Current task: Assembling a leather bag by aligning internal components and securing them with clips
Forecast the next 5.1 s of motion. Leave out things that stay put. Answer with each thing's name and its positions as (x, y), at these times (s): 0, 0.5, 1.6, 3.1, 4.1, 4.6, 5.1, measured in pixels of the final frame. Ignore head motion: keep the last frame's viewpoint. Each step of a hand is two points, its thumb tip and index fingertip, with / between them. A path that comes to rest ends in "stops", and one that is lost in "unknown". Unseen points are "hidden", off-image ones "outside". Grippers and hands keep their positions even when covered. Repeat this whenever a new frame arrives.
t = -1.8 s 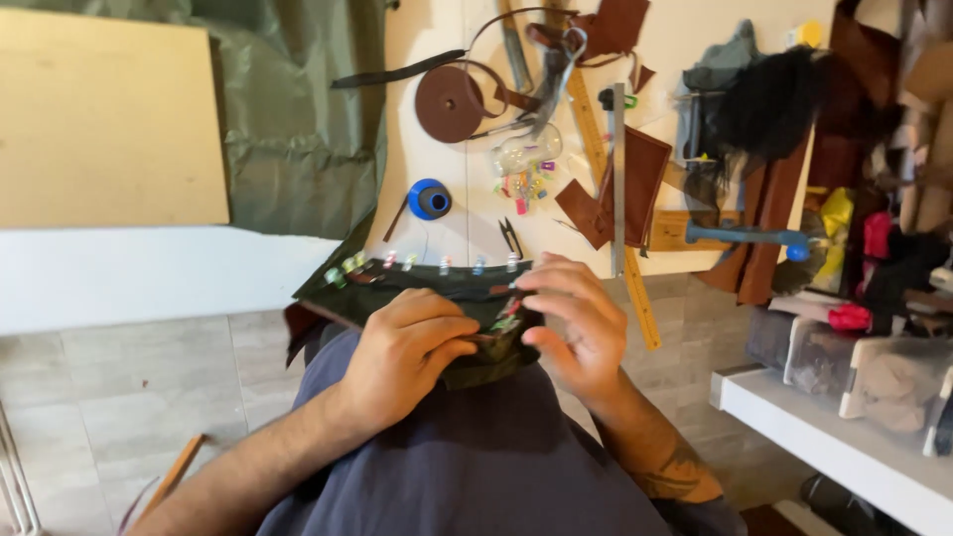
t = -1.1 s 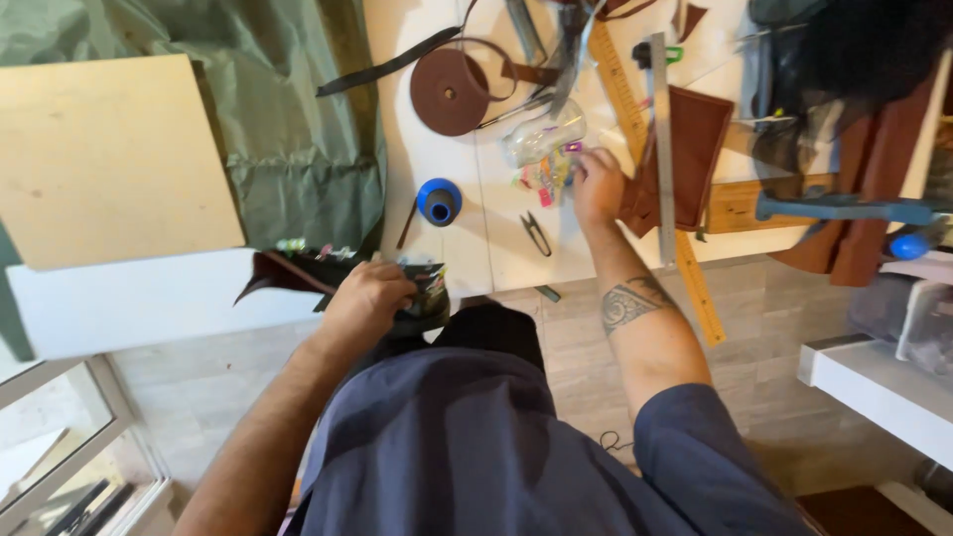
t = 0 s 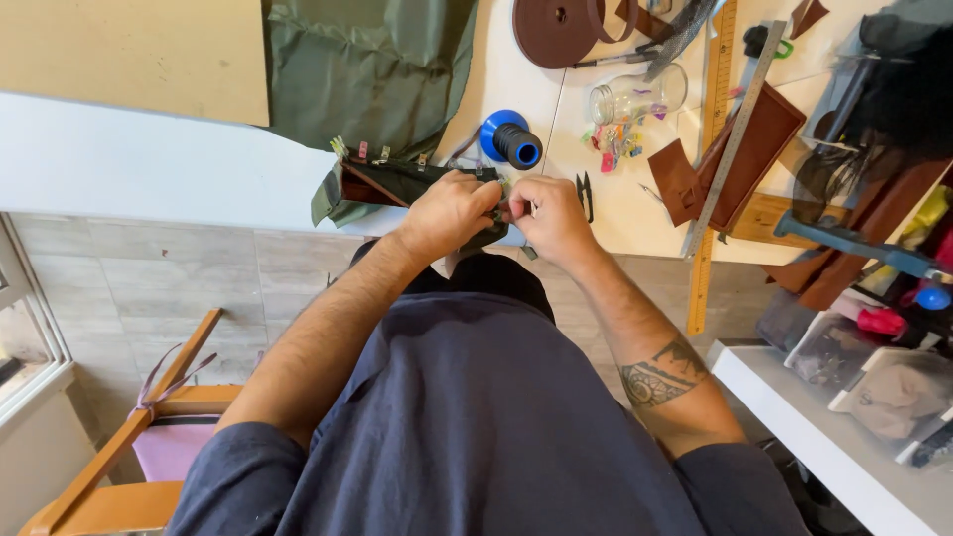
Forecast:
brown leather bag with green lining: (405, 197) (404, 196) (411, 194) (420, 239) (491, 261) (462, 276) (476, 288)
green sewing clip: (505, 204) (496, 189) hidden hidden (583, 231) (567, 239) (611, 250)
left hand: (492, 227)/(487, 205) (479, 223)/(478, 197) (308, 164)/(327, 139) (428, 230)/(435, 199) (481, 292)/(485, 282) (452, 299)/(456, 292) (465, 306)/(464, 298)
right hand: (513, 213)/(517, 217) (504, 205)/(509, 210) (487, 198)/(489, 174) (435, 224)/(436, 226) (472, 279)/(485, 274) (456, 308)/(455, 277) (464, 310)/(474, 297)

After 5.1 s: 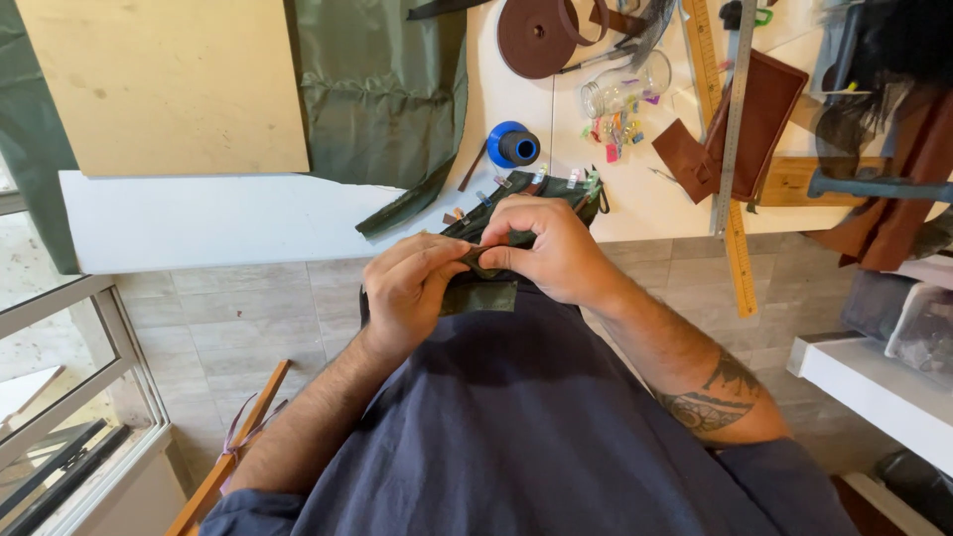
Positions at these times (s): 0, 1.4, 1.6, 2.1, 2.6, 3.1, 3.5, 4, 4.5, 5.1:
brown leather bag with green lining: (479, 238) (511, 259) (515, 255) (532, 262) (563, 259) (513, 241) (513, 265) (523, 270) (537, 252) (534, 239)
green sewing clip: (593, 182) (652, 221) (652, 209) (671, 190) (684, 202) (589, 184) (585, 202) (589, 202) (611, 190) (609, 176)
left hand: (471, 254)/(469, 245) (514, 275)/(513, 252) (503, 264)/(499, 259) (481, 254)/(483, 254) (485, 250)/(486, 248) (461, 270)/(462, 267) (456, 298)/(460, 295) (471, 306)/(472, 300) (494, 285)/(491, 286) (495, 277)/(493, 276)
right hand: (473, 260)/(482, 250) (506, 262)/(514, 263) (501, 261)/(505, 260) (527, 257)/(530, 255) (541, 257)/(550, 256) (682, 209)/(676, 200) (670, 129)/(674, 101) (646, 113)/(649, 105) (619, 105)/(630, 103) (637, 97)/(641, 98)

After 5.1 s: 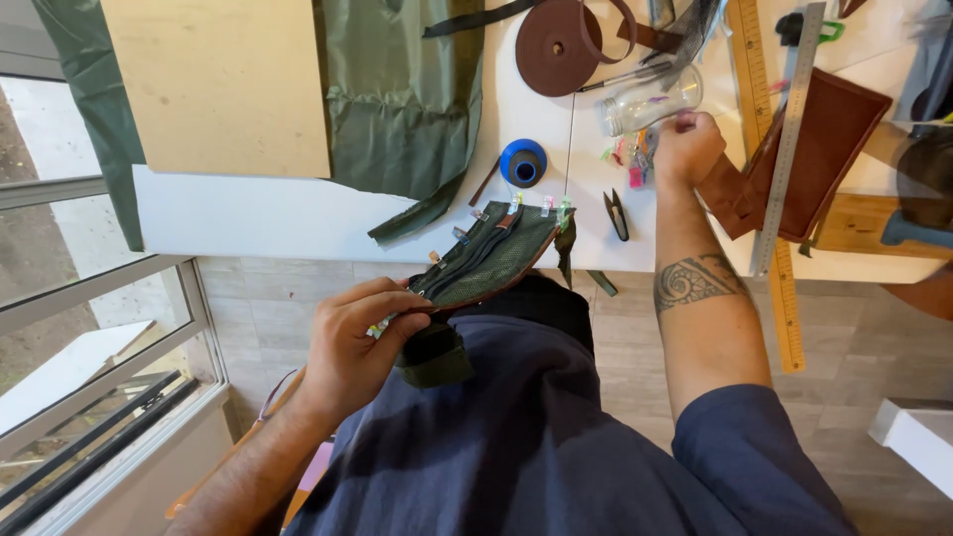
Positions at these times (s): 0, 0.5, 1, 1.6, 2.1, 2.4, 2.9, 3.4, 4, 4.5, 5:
brown leather bag with green lining: (476, 275) (467, 279) (458, 285) (436, 316) (439, 331) (451, 319) (447, 337) (445, 334) (454, 333) (481, 333) (493, 303)
green sewing clip: (564, 216) (552, 218) (549, 235) (560, 254) (570, 270) (575, 279) hidden hidden hidden (664, 261) (652, 216)
yellow sewing clip: hidden hidden (604, 217) (532, 266) (456, 319) (476, 308) (481, 308) (474, 314) (443, 306) (440, 271) (421, 251)
left hand: (429, 311)/(427, 310) (418, 313)/(414, 311) (422, 316)/(421, 313) (440, 328)/(440, 328) (448, 327)/(447, 317) (420, 324)/(435, 308) (432, 312)/(447, 304) (431, 319)/(432, 314) (409, 312)/(411, 306) (407, 271)/(405, 267) (375, 270)/(378, 258)
right hand: (675, 117)/(679, 119) (674, 129)/(684, 118) (603, 212)/(616, 201) (443, 330)/(465, 326) (432, 337)/(444, 313) (455, 323)/(461, 298) (458, 321)/(465, 303) (450, 326)/(451, 310) (507, 286)/(490, 272) (467, 346)/(475, 293) (848, 244)/(855, 181)

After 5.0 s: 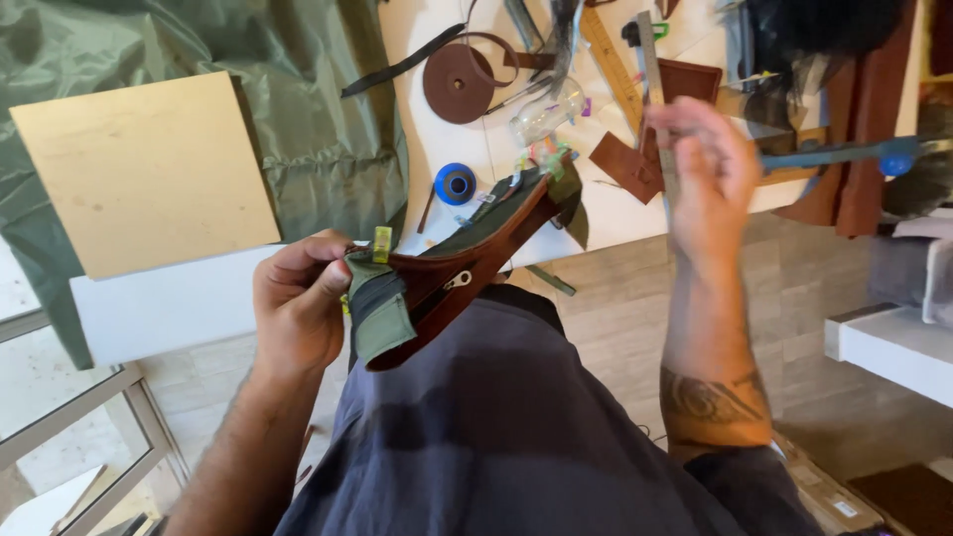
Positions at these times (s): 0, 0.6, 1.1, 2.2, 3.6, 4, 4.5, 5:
brown leather bag with green lining: (454, 271) (440, 286) (456, 282) (463, 269) (448, 262) (463, 263) (471, 263) (465, 271)
green sewing clip: (554, 165) (538, 219) (552, 205) (556, 187) (544, 178) (534, 184) (532, 191) (528, 199)
yellow sewing clip: (383, 243) (336, 212) (346, 210) (370, 235) (358, 201) (385, 190) (397, 191) (399, 205)
left hand: (347, 266)/(348, 259) (302, 233)/(312, 235) (320, 232)/(329, 230) (334, 242)/(355, 250) (334, 215)/(349, 218) (342, 209)/(363, 192) (384, 247)/(376, 197) (367, 227)/(381, 206)
right hand: (684, 140)/(678, 102) (580, 217)/(565, 206) (589, 199)/(577, 197) (588, 171)/(575, 173) (526, 254)/(556, 163) (556, 199)/(548, 177) (556, 203)/(552, 201) (558, 221)/(551, 200)

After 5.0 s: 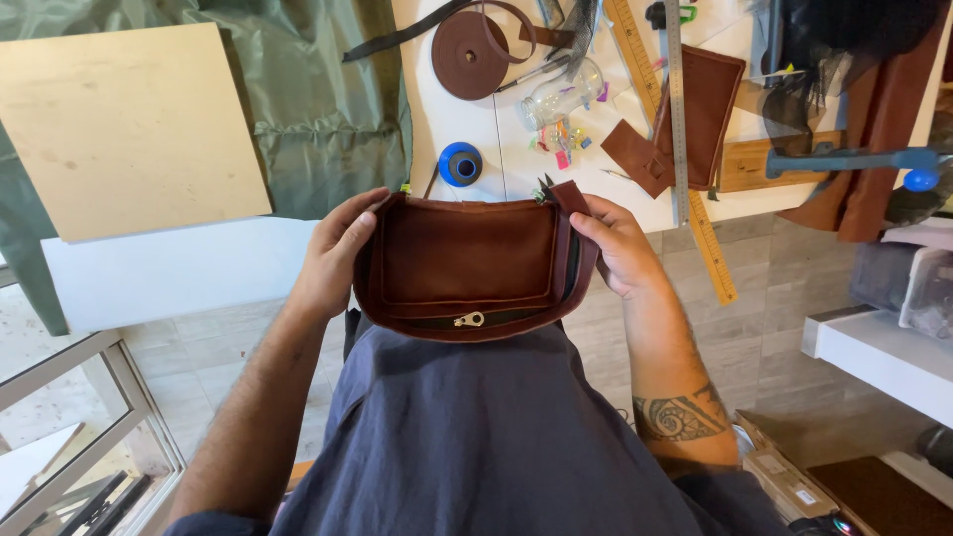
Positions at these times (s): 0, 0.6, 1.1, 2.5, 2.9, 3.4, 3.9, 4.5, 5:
brown leather bag with green lining: (471, 264) (466, 242) (505, 225) (494, 157) (494, 164) (484, 175) (489, 189) (424, 271) (393, 242)
green sewing clip: (542, 192) (544, 158) hidden hidden hidden hidden hidden hidden hidden
left hand: (371, 212)/(386, 190) (411, 278)/(374, 197) (425, 289)/(451, 220) (478, 191)/(475, 145) (481, 201)/(471, 149) (468, 212)/(460, 163) (485, 234)/(471, 190) (418, 307)/(407, 287) (378, 270)/(376, 262)
right hand: (571, 216)/(565, 193) (552, 192)/(563, 145) (506, 175)/(498, 165) (684, 138)/(661, 158) (668, 140)/(650, 163) (623, 152)/(611, 162) (609, 171)/(590, 174) (504, 237)/(494, 245) (447, 233)/(460, 217)

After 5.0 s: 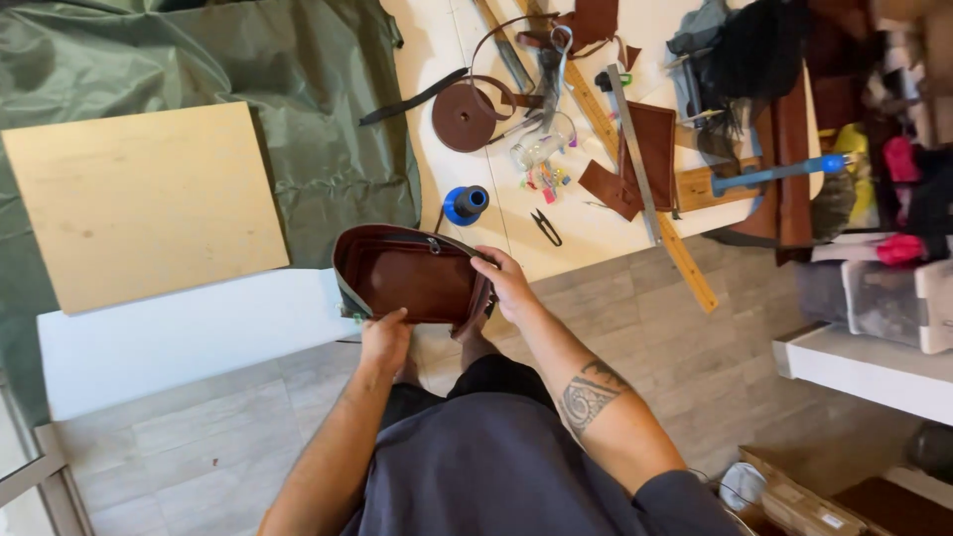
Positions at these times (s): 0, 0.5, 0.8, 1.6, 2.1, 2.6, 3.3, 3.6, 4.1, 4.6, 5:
brown leather bag with green lining: (414, 278) (417, 270) (416, 269) (419, 264) (416, 260) (416, 260) (416, 260) (416, 260) (416, 260) (415, 262) (315, 303)
left hand: (407, 301)/(403, 295) (415, 318)/(396, 317) (382, 350)/(369, 343) (381, 296)/(377, 287) (377, 337)/(378, 302) (409, 366)/(396, 336) (419, 369)/(405, 342) (421, 368)/(406, 343) (407, 355)/(384, 340) (354, 282)/(339, 272) (242, 352)/(233, 336)
right hand: (470, 257)/(476, 247) (486, 261)/(489, 233) (504, 291)/(506, 280) (484, 305)/(477, 291) (565, 234)/(564, 225) (628, 176)/(640, 160) (599, 182)/(601, 171) (589, 178)/(588, 167) (543, 231)/(540, 218) (476, 271)/(494, 282) (401, 298)/(419, 307)

